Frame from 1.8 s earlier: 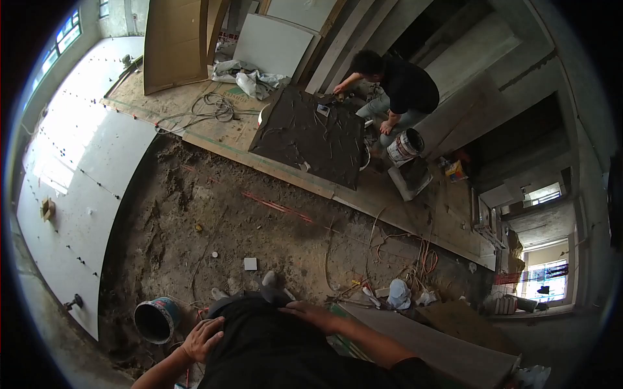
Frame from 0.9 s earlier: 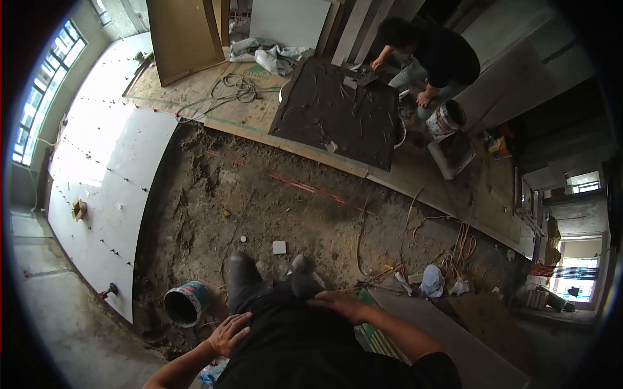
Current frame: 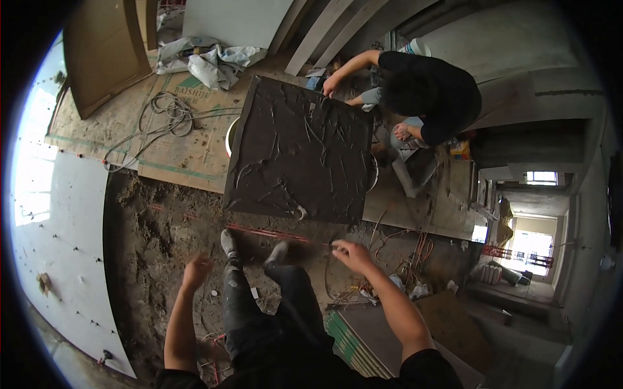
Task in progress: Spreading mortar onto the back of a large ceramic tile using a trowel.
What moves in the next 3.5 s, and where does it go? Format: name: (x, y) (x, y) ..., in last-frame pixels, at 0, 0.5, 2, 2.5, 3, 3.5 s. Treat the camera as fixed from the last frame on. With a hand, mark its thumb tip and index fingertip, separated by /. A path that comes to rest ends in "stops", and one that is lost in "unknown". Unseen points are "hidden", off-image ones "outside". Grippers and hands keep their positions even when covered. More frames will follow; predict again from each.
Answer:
steel trowel with wooden handle: (324, 102) (324, 102) (357, 97) (329, 147) (361, 121) (336, 112)
left hand: (210, 264)/(206, 256) (212, 279)/(192, 282) (228, 257)/(209, 260) (223, 257)/(204, 257) stops
right hand: (333, 254)/(333, 245) (311, 189)/(311, 185) (368, 109)/(368, 106) (324, 155)/(324, 165) (358, 128)/(353, 135) (331, 116)/(327, 125)

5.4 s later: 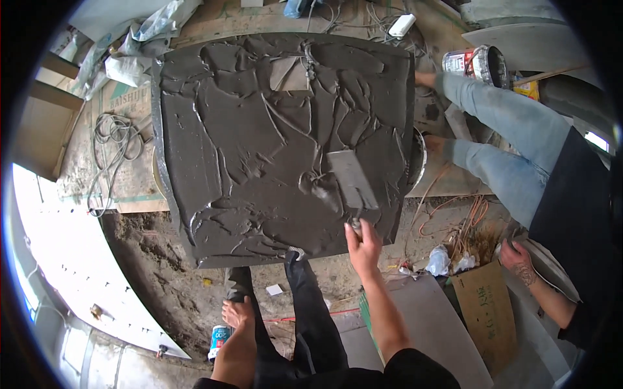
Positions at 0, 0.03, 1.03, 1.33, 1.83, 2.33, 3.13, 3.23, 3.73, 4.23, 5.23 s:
steel trowel with wooden handle: (354, 193) (359, 190) (266, 40) (343, 37) (217, 49) (168, 71) (169, 97) (156, 130) (207, 108) (226, 92) (241, 117)
left hand: (245, 297)/(228, 302) (244, 297)/(228, 302) (242, 299)/(225, 305) (238, 298)/(222, 304) (231, 294)/(214, 299) stops
right hand: (352, 223)/(362, 219) (353, 224)/(363, 220) (276, 31)/(283, 50) (355, 38)/(347, 56) (221, 45)/(219, 64) (173, 69)/(185, 83) (174, 109)/(190, 112) (163, 141)/(180, 139) (210, 113)/(215, 127) (227, 111)/(230, 124) (238, 140)/(242, 147)

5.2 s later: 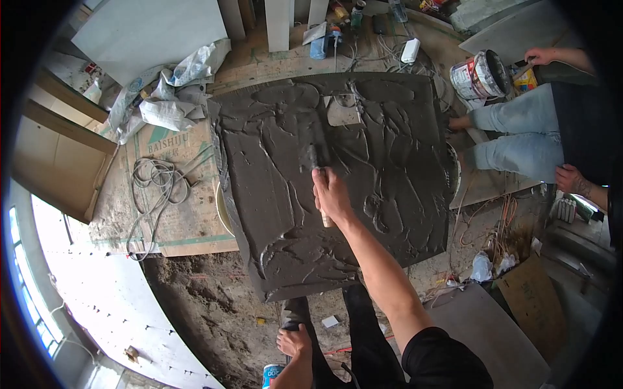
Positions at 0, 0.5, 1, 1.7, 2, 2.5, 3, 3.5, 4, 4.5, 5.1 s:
steel trowel with wooden handle: (314, 152) (362, 171) (334, 177) (357, 125) (352, 132) (355, 140) (343, 121) (380, 113) (402, 173) (309, 174) (366, 217)
right hand: (315, 173)/(317, 180) (360, 197)/(365, 197) (346, 201)/(345, 200) (362, 139)/(354, 148) (358, 143)/(352, 154) (363, 157)/(361, 170) (328, 119)/(317, 129) (388, 121)/(383, 134) (407, 192)/(403, 199) (318, 193)/(322, 193) (365, 244)/(366, 242)

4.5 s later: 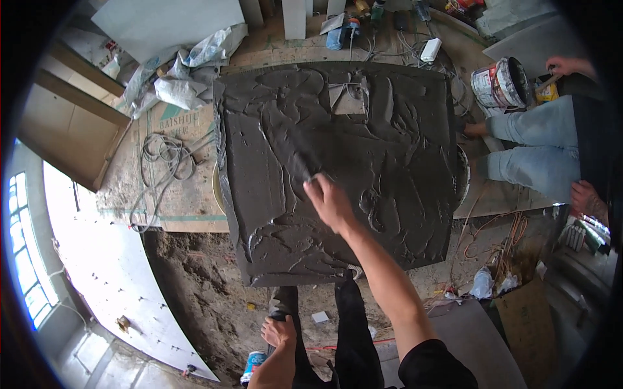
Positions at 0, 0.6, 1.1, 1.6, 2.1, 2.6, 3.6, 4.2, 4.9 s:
steel trowel with wooden handle: (303, 160) (359, 213) (313, 268) (288, 242) (285, 295) (357, 264) (376, 223) (347, 280) (347, 287)
left hand: (287, 319)/(270, 322) (292, 319)/(276, 322) (294, 318)/(278, 323) (298, 318)/(282, 323) (300, 319)/(283, 324) (293, 320)/(276, 325) (286, 319)/(268, 323) (270, 321)/(253, 321) (274, 326)/(256, 325)
right hand: (309, 180)/(314, 181) (355, 241)/(356, 239) (306, 291)/(312, 282) (303, 257)/(311, 255) (304, 308)/(311, 300) (360, 291)/(367, 288) (378, 253)/(374, 259) (343, 305)/(347, 307) (355, 309)/(357, 310)

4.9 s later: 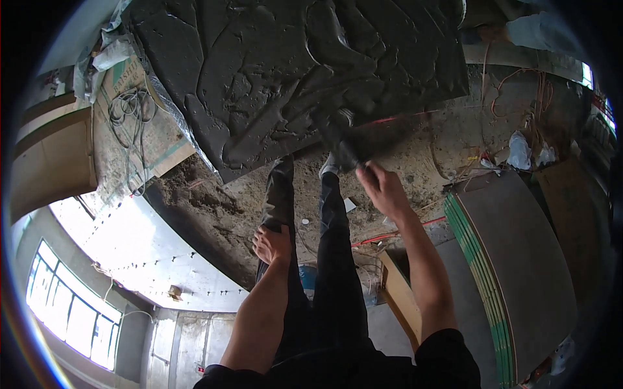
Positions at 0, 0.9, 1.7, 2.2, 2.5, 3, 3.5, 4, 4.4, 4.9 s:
steel trowel with wooden handle: (342, 146) (334, 174) (324, 149) (350, 145) (346, 146) (325, 148) (352, 166) (389, 120) (459, 111) (385, 50)
left hand: (281, 227)/(262, 232) (280, 229)/(260, 233) (282, 229)/(262, 232) (280, 228)/(260, 232) (279, 229)/(259, 232) (280, 229)/(260, 233) (279, 230)/(259, 232) (274, 226)/(253, 228) (274, 222)/(253, 224) (277, 215)/(260, 219)
right hand: (359, 173)/(366, 175) (347, 199)/(353, 200) (336, 187)/(342, 189) (359, 173)/(346, 180) (349, 180)/(353, 184) (337, 183)/(337, 189) (355, 200)/(357, 203) (384, 150)/(389, 150) (435, 138)/(428, 139) (373, 90)/(374, 99)

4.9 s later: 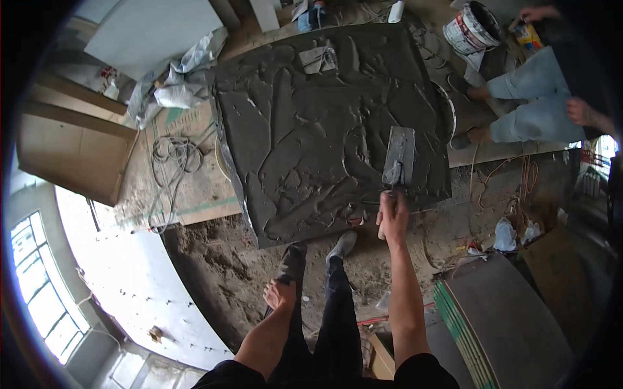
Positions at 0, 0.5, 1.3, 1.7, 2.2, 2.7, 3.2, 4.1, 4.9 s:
steel trowel with wooden handle: (397, 166) (303, 215) (375, 147) (399, 102) (379, 131) (315, 176) (292, 161) (384, 188) (433, 194)
left hand: (292, 283)/(276, 283) (295, 278)/(280, 279) (301, 280)/(284, 283) (320, 283)/(300, 291) (330, 283)/(311, 292) (323, 282)/(308, 288) (311, 283)/(298, 286) (314, 298)/(300, 297) (303, 300)/(304, 299)
right hand: (385, 196)/(385, 201) (312, 230)/(321, 231) (367, 170)/(371, 175) (412, 115)/(406, 127) (388, 141)/(382, 151) (321, 199)/(324, 204) (293, 194)/(306, 192) (382, 212)/(386, 220) (426, 206)/(428, 219)

